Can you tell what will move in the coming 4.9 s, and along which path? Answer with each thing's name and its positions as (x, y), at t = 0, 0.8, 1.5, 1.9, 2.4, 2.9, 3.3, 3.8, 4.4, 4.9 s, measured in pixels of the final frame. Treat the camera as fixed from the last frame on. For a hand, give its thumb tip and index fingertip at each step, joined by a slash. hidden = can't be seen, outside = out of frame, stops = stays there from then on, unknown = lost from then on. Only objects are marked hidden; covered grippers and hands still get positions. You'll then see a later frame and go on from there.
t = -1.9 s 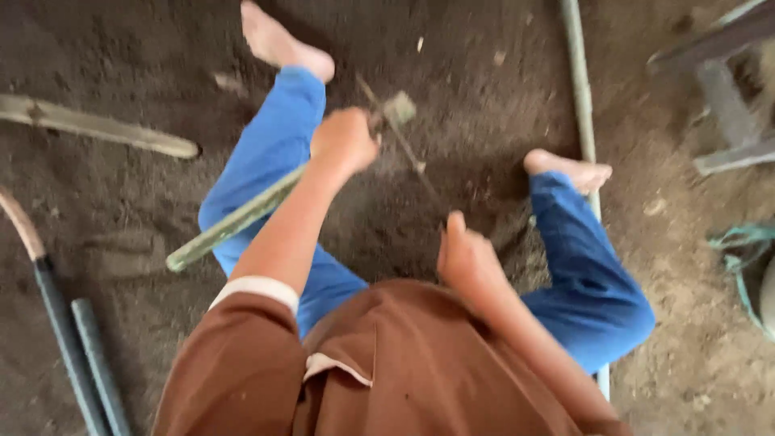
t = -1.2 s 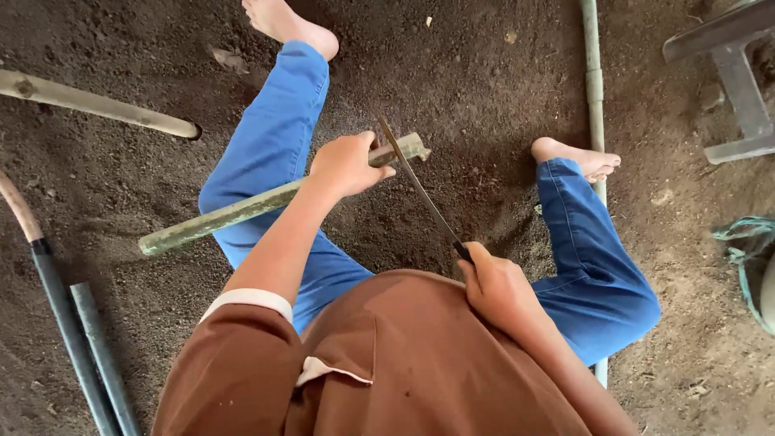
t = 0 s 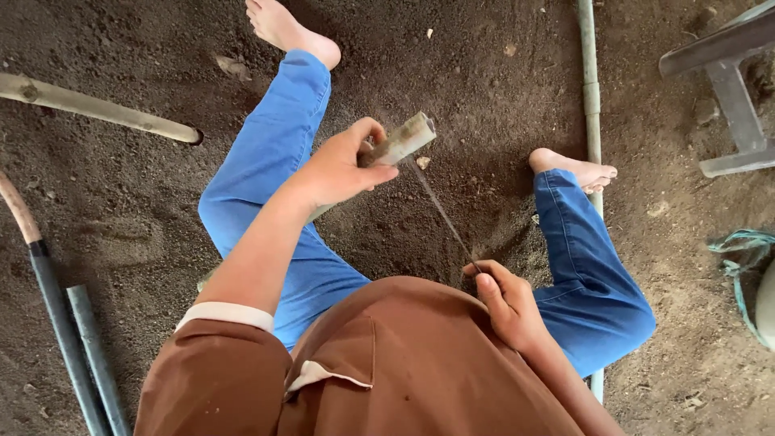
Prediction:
gray-green PVC pipe: (329, 201) (329, 207) (329, 207) (328, 208) (328, 204) (332, 212) (332, 213) (317, 211) (310, 209) (326, 213)
long rusty blade with dark handle: (446, 220) (442, 173) (417, 165) (417, 165) (419, 167) (427, 154) (427, 154) (424, 161) (420, 162) (426, 151)
left hand: (392, 168)/(388, 149) (401, 170)/(394, 149) (401, 164)/(391, 176) (399, 164)/(397, 178) (400, 163)/(398, 171) (411, 176)/(402, 172) (406, 174)/(399, 166) (396, 169)/(391, 158) (391, 166)/(390, 157) (403, 174)/(400, 161)
right hand: (483, 277)/(465, 272) (484, 265)/(465, 265) (464, 252)/(464, 234) (465, 253)/(466, 237) (467, 255)/(469, 238) (469, 243)/(468, 234) (463, 244)/(464, 235) (461, 248)/(462, 240) (462, 245)/(460, 240) (460, 238)/(462, 235)

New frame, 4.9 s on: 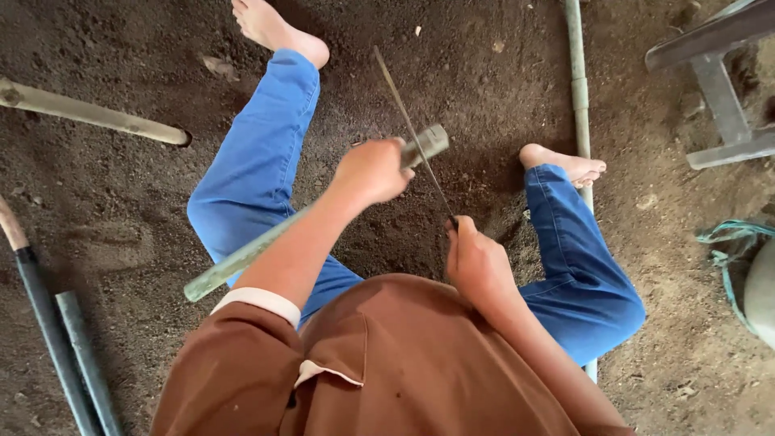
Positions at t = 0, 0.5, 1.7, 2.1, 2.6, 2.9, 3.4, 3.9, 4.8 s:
gray-green PVC pipe: (320, 211) (310, 207) (303, 205) (313, 208) (309, 197) (312, 196) (309, 198) (300, 206) (269, 197)
long rusty blade with dark handle: (419, 148) (418, 151) (415, 153) (422, 144) (420, 147) (432, 140) (415, 153) (413, 158) (398, 151)
left hand: (396, 171)/(393, 158) (391, 167)/(389, 155) (392, 167)/(390, 157) (398, 171)/(395, 159) (390, 158)/(385, 152) (399, 155)/(384, 149) (401, 160)/(385, 150) (391, 164)/(380, 154) (366, 152)/(358, 149)

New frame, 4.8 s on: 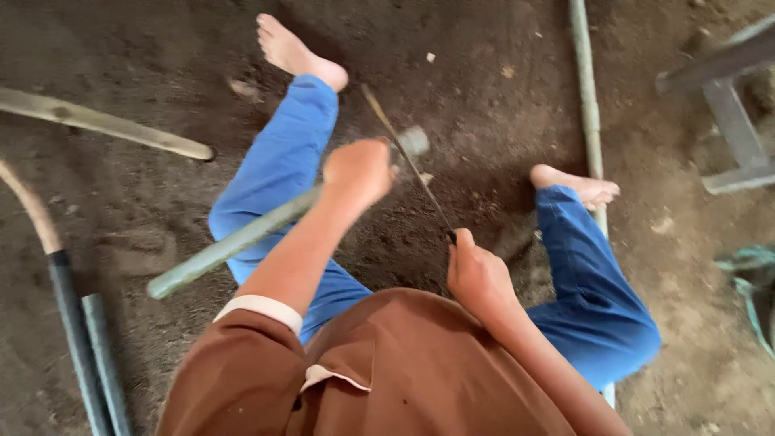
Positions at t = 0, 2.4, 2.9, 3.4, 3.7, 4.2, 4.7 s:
gray-green PVC pipe: (291, 211) (307, 152) (315, 163) (297, 205) (346, 193) (360, 200) (347, 188)
long rusty blade with dark handle: (414, 170) hidden hidden (410, 137) (428, 155) (436, 154) (426, 145)
left hand: (383, 171)/(376, 167) (274, 14)/(265, 9) (366, 120)/(368, 134) (391, 152)/(378, 147) (422, 168)/(409, 160) (428, 177)/(415, 178) (418, 167)/(405, 167)

